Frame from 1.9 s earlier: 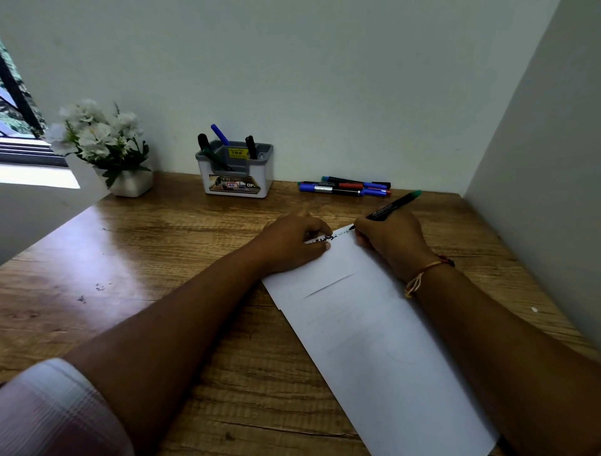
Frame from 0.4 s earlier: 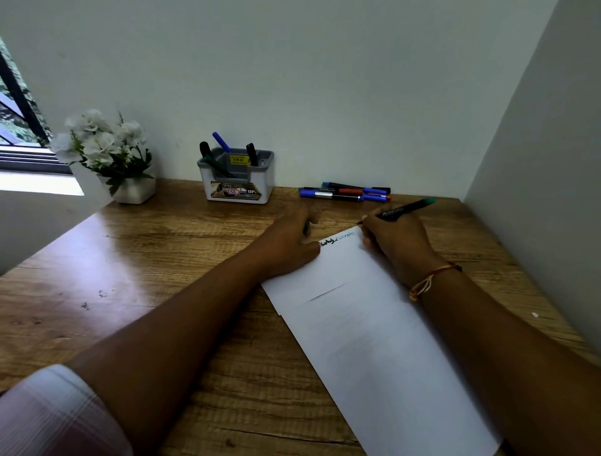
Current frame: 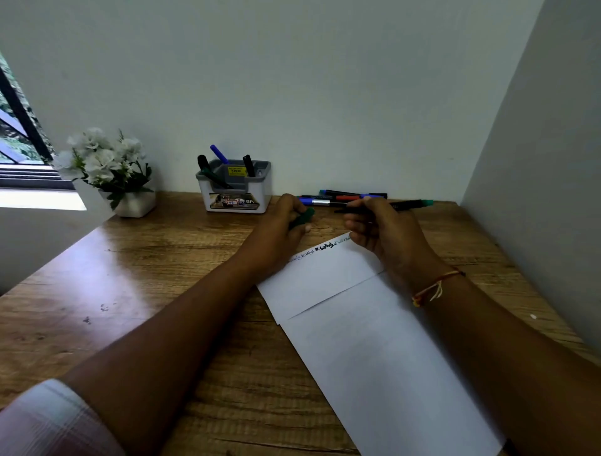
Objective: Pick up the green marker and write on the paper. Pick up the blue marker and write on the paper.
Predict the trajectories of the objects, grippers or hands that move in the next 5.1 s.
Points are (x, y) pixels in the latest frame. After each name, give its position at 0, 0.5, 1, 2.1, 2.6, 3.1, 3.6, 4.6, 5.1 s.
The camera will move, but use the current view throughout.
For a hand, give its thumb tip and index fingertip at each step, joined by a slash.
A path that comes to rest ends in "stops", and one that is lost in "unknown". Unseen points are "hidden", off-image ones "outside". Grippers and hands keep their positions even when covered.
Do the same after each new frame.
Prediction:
green marker: (387, 207) (376, 209) (367, 213) (362, 215) (360, 215) (345, 203) (225, 132) (239, 151) (227, 158)
green marker cap: (302, 219) (307, 222) (300, 217) (305, 212) (319, 213) (315, 200) (203, 121) (233, 138) (222, 152)
left hand: (309, 226)/(304, 212) (315, 228)/(315, 214) (299, 199)/(303, 194) (298, 199)/(303, 201) (308, 205)/(308, 208) (303, 194)/(300, 195) (211, 123)/(194, 109) (222, 155)/(228, 126) (306, 209)/(309, 193)
right hand: (364, 200)/(347, 205) (358, 200)/(339, 208) (344, 207)/(331, 208) (334, 216)/(339, 207) (336, 210)/(339, 209) (342, 194)/(335, 201) (314, 222)/(314, 227) (315, 230)/(317, 235) (325, 236)/(327, 240)

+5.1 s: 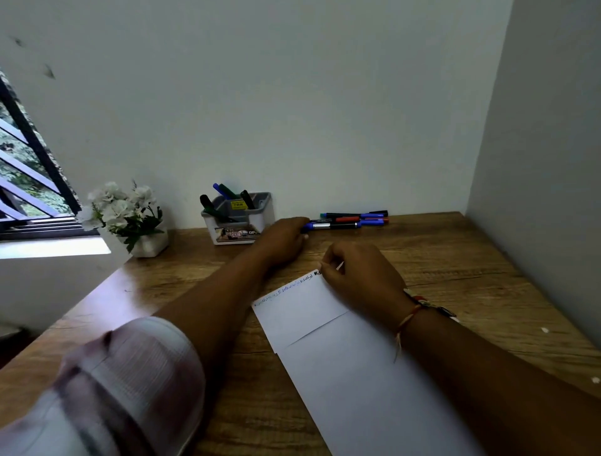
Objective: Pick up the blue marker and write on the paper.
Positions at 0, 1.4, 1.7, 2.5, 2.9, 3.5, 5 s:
blue permanent marker: (332, 226) (333, 250) (335, 254) (359, 242) (352, 249) (306, 307) (292, 283)
blue marker cap: (308, 227) (294, 255) (294, 259) (288, 246) (258, 254) (249, 277) (246, 281)
left hand: (306, 234)/(308, 218) (285, 253)/(300, 247) (289, 264)/(301, 249) (284, 250)/(295, 237) (254, 241)/(270, 242) (271, 289)/(276, 282) (261, 306)/(275, 290)
right hand: (320, 260)/(324, 264) (311, 230)/(303, 246) (307, 243)/(298, 249) (323, 225)/(302, 241) (313, 253)/(316, 252) (280, 307)/(278, 290) (262, 289)/(275, 302)

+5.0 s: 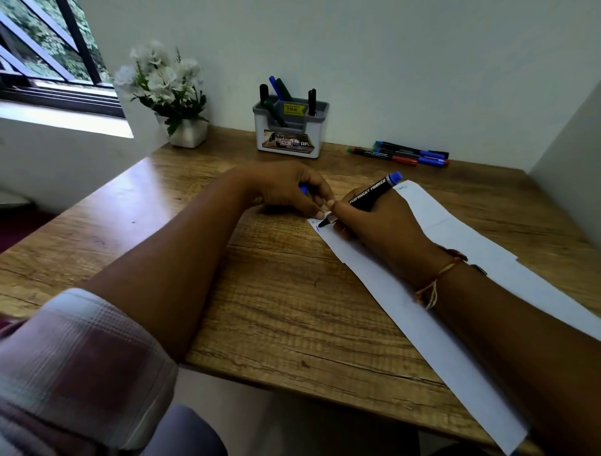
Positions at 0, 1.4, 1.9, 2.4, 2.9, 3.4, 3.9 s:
blue permanent marker: (362, 198) (367, 198) (367, 198) (372, 194) (373, 194) stops
right hand: (331, 198)/(338, 215) (337, 203)/(341, 214) (339, 204)/(339, 215) (342, 200)/(344, 215) (340, 194)/(344, 213) (343, 193)/(348, 209) (346, 196)/(352, 211)

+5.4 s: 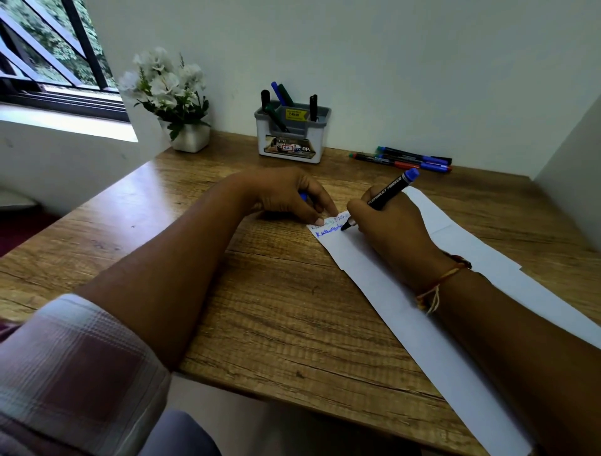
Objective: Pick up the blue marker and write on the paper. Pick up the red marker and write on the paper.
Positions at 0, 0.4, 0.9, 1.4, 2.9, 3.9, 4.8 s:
blue permanent marker: (381, 198) (389, 194) (401, 178) (388, 174) (376, 166) (323, 96) (320, 110)
blue marker cap: (303, 197) (304, 194) (324, 169) (329, 166) (334, 152) (324, 91) (321, 104)
left hand: (321, 223)/(339, 212) (322, 220)/(336, 207) (323, 154)/(326, 154) (330, 146)/(334, 158) (338, 150)/(342, 143) (321, 96)/(320, 94) (366, 166)/(361, 148)
right hand: (352, 204)/(355, 215) (360, 195)/(358, 211) (381, 164)/(372, 169) (382, 161)/(370, 157) (374, 172)/(378, 146) (375, 180)/(373, 176) (367, 196)/(371, 201)

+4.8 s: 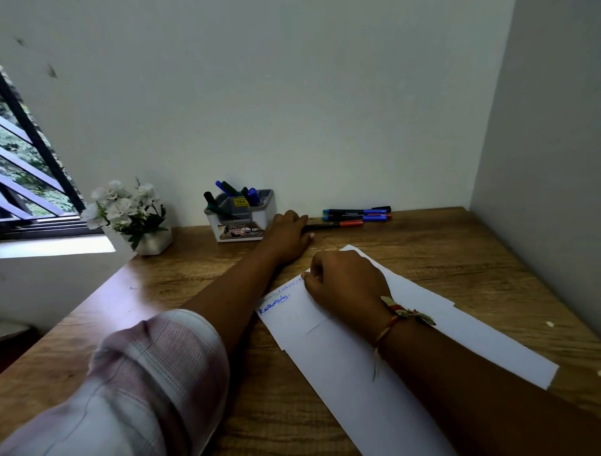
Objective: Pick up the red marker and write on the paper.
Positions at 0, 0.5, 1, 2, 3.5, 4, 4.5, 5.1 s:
red marker: (331, 225) (321, 229) (313, 238) (330, 241) (326, 262) (324, 267) (324, 265) (326, 260)
red marker cap: (351, 223) (344, 229) (329, 236) (295, 251) hidden (274, 274) stops
left hand: (312, 232)/(306, 215) (304, 229)/(301, 225) (304, 239)/(306, 223) (301, 254)/(307, 255) (282, 258)/(283, 271) (291, 283)/(294, 280) stops
right hand: (303, 267)/(312, 268) (316, 258)/(320, 237) (320, 237)/(320, 226) (308, 242)/(306, 242) (299, 268)/(298, 278) (294, 285)/(298, 289) (294, 282)/(302, 289) (297, 274)/(308, 290)

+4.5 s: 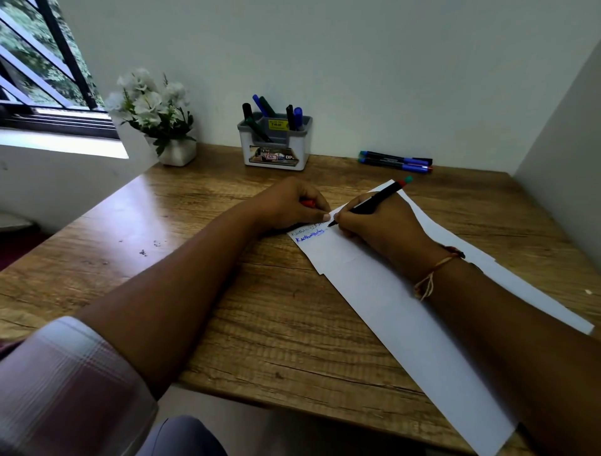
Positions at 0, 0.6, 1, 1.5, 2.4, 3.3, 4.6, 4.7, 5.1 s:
red marker: (371, 201) (371, 198) (371, 199) (373, 199) (376, 198) (378, 198) (382, 197) stops
right hand: (336, 214)/(342, 222) (338, 206)/(346, 225) (337, 209)/(344, 225) (340, 212)/(345, 225) (345, 212)/(349, 227) (348, 212)/(351, 227) (353, 210)/(352, 220) stops

